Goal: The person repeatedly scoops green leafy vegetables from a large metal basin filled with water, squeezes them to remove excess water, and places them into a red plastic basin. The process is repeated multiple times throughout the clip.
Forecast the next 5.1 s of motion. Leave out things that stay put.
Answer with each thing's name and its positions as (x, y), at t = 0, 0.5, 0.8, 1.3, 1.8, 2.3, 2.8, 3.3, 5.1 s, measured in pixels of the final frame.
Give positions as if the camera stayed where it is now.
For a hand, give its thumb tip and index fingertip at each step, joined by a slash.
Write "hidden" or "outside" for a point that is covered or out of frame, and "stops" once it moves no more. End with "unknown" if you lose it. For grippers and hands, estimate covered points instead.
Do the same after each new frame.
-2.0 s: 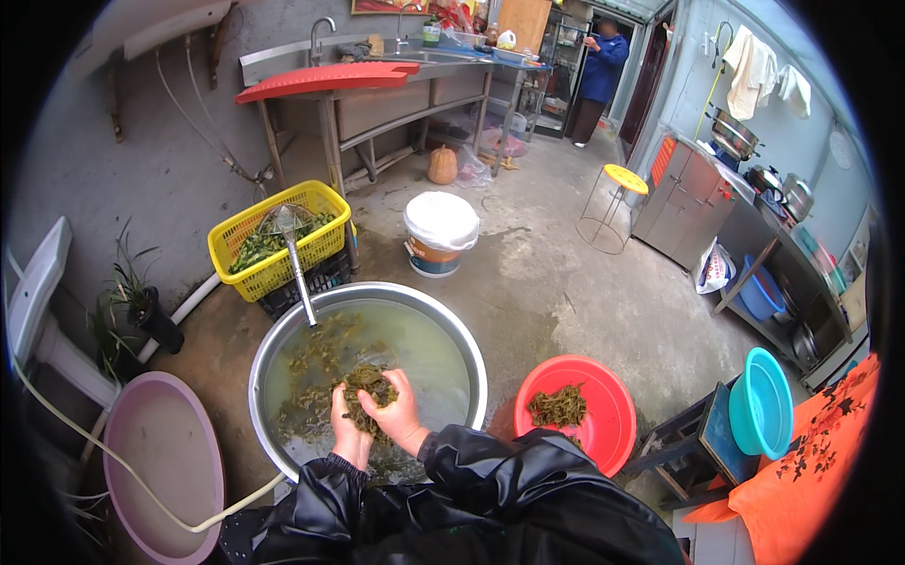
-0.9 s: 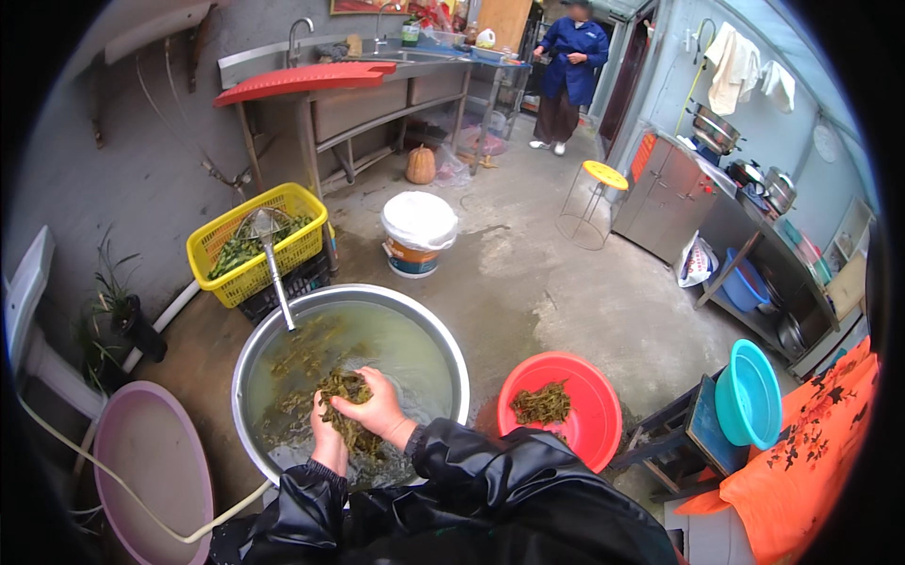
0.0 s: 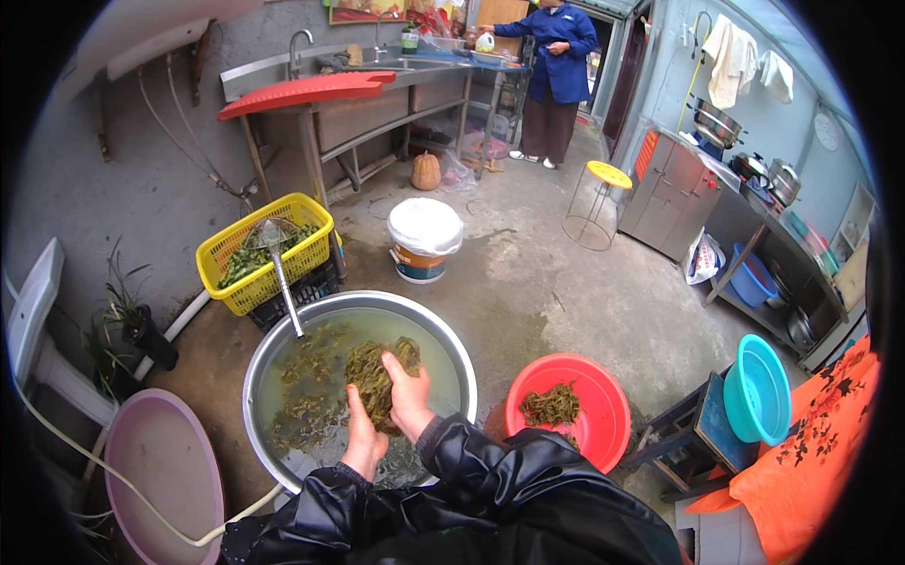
bunch of wet green leafy vegetables: (378, 381) (358, 391) (356, 389) (346, 392) (349, 392) (357, 386) (341, 393) (352, 402) (362, 410)
left hand: (347, 386)/(369, 379) (325, 380)/(349, 370) (322, 384)/(349, 370) (310, 386)/(342, 369) (306, 387)/(335, 373) (318, 388)/(349, 381) (316, 406)/(345, 395) (307, 375)/(330, 361) (332, 379)/(343, 376)
right hand: (387, 356)/(397, 348) (363, 377)/(368, 367) (360, 376)/(367, 365) (350, 378)/(360, 359) (356, 382)/(337, 374) (377, 362)/(366, 361) (368, 368)/(344, 375) (361, 378)/(352, 372) (358, 386)/(359, 379)

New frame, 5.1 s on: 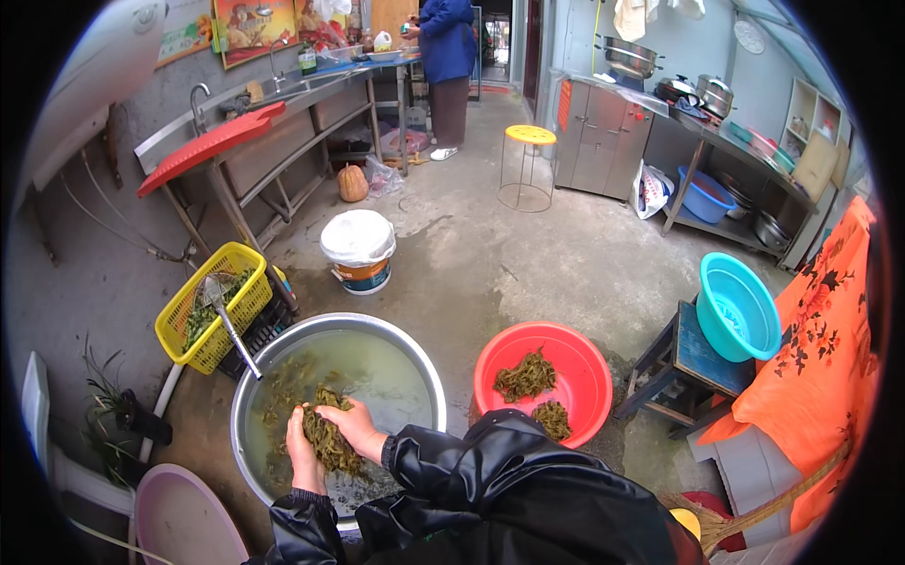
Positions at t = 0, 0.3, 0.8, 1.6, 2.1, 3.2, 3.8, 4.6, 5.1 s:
bunch of wet green leafy vegetables: (331, 432) (332, 434) (331, 434) (333, 437) (333, 439) (319, 404) (308, 435) (316, 432) (309, 426)
left hand: (295, 410)/(306, 404) (297, 411)/(310, 406) (298, 413)/(294, 401) (303, 415)/(303, 413) (301, 423)/(297, 418) (291, 427)/(326, 407) (282, 432)/(301, 411) (289, 437)/(303, 418) (276, 430)/(290, 415)
right hand: (319, 410)/(320, 404) (321, 410)/(322, 406) (322, 409)/(320, 405) (321, 407)/(318, 404) (318, 412)/(312, 416) (318, 393)/(325, 378) (305, 436)/(313, 410) (314, 426)/(320, 411) (313, 418)/(313, 403)

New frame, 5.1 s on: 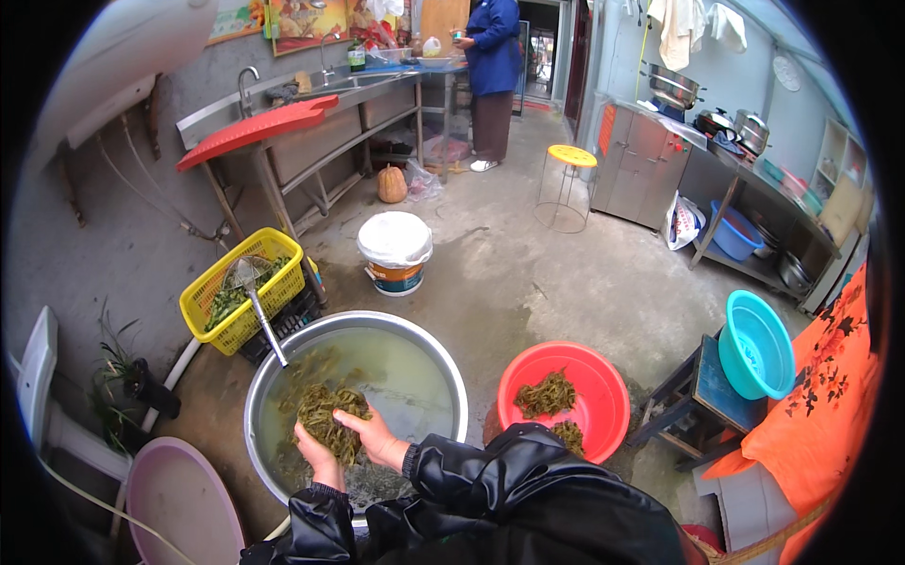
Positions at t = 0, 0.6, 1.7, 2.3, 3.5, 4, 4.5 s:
bunch of wet green leafy vegetables: (331, 420) (347, 400) (394, 355) (549, 340) (595, 400) (563, 403) (563, 403)
left hand: (296, 420)/(311, 407) (311, 402)/(323, 399) (324, 413)/(324, 410) (331, 415)/(325, 409) (326, 421)/(324, 419) stops
right hand: (338, 412)/(338, 398) (371, 376)/(358, 379) (431, 331)/(413, 327) (578, 326)/(559, 314) (612, 383)/(624, 374) (594, 377)/(599, 370) (597, 375)/(610, 369)

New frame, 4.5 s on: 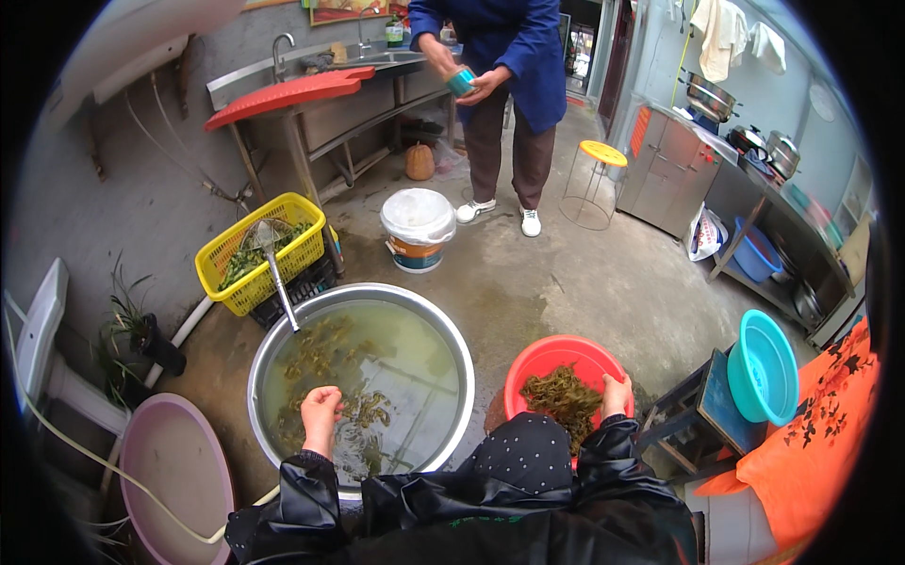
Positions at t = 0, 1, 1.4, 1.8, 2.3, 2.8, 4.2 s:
left hand: (338, 393)/(337, 390) (339, 398)/(338, 396) (339, 398)/(338, 397) (339, 398)/(338, 397) (340, 398)/(340, 397) (310, 425)/(305, 433) (342, 403)/(338, 398)
right hand: (606, 374)/(619, 370) (580, 364)/(581, 360) (565, 350)/(564, 345) (521, 329)/(519, 323) (451, 363)/(448, 357) (432, 377)/(437, 361) (358, 385)/(371, 387)

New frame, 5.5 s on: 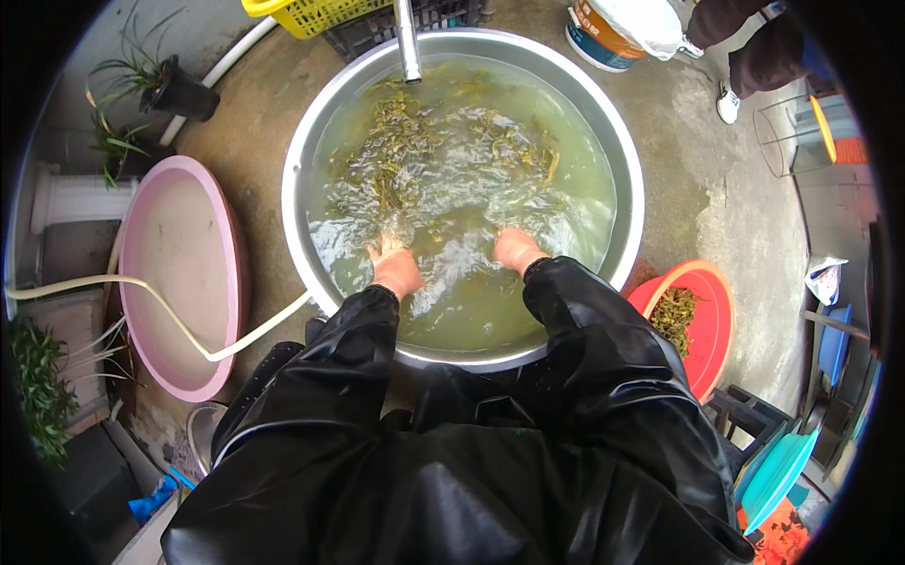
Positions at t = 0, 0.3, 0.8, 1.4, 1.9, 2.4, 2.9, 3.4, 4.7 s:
bunch of wet green leafy vegetables: hidden hidden (455, 213) (441, 190) (406, 211) (434, 219) (469, 230) (485, 183) (463, 213)
left hand: (428, 282)/(410, 250) (434, 285)/(426, 283) (442, 208)/(442, 186) (353, 191)/(337, 178) (443, 273)/(413, 219) (405, 287)/(401, 274) (416, 276)/(391, 256) (491, 233)/(457, 165) (432, 200)/(461, 183)
right hand: (501, 250)/(499, 248) (476, 257)/(476, 254) (460, 189)/(458, 180) (539, 164)/(548, 155) (475, 275)/(497, 249) (499, 274)/(499, 266) (493, 233)/(486, 215) (577, 270)/(553, 212) (521, 263)/(509, 221)

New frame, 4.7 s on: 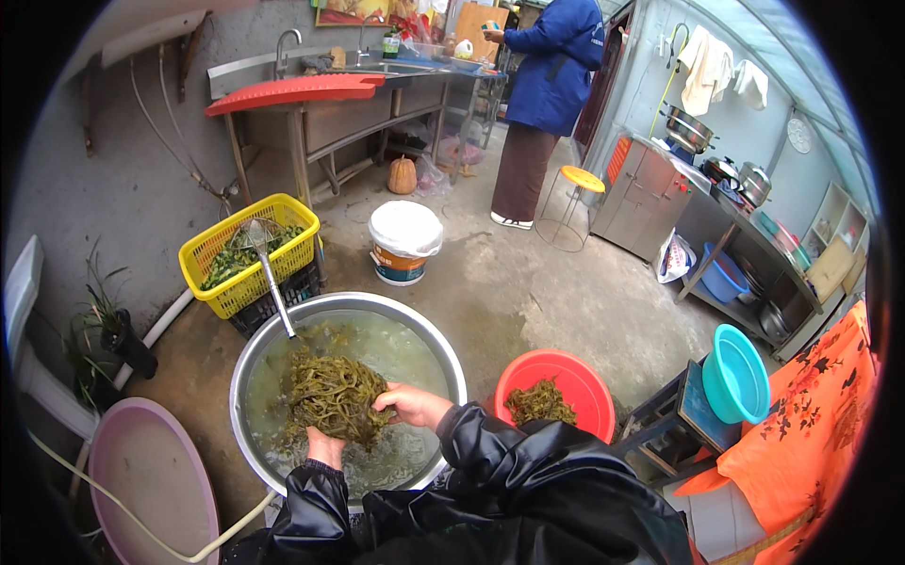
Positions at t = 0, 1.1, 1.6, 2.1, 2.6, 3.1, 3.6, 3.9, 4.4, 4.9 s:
bunch of wet green leafy vegetables: (338, 397) (349, 398) (336, 404) (350, 388) (331, 410) (345, 411) (340, 416) (332, 414) (353, 403) (349, 405)
left hand: (321, 396)/(333, 384) (320, 396)/(339, 382) (318, 401)/(324, 388) (324, 403)/(326, 396) (283, 394)/(308, 369) (333, 392)/(327, 377) (323, 400)/(317, 394) (321, 403)/(313, 397) (349, 394)/(328, 373) (341, 417)/(322, 372)
right hand: (374, 405)/(363, 392) (379, 368)/(366, 377) (344, 410)/(348, 394) (372, 379)/(358, 389) (352, 398)/(336, 412) (355, 403)/(348, 399) (358, 414)/(362, 398) (340, 415)/(349, 392) (353, 412)/(352, 397) (354, 413)/(350, 401)

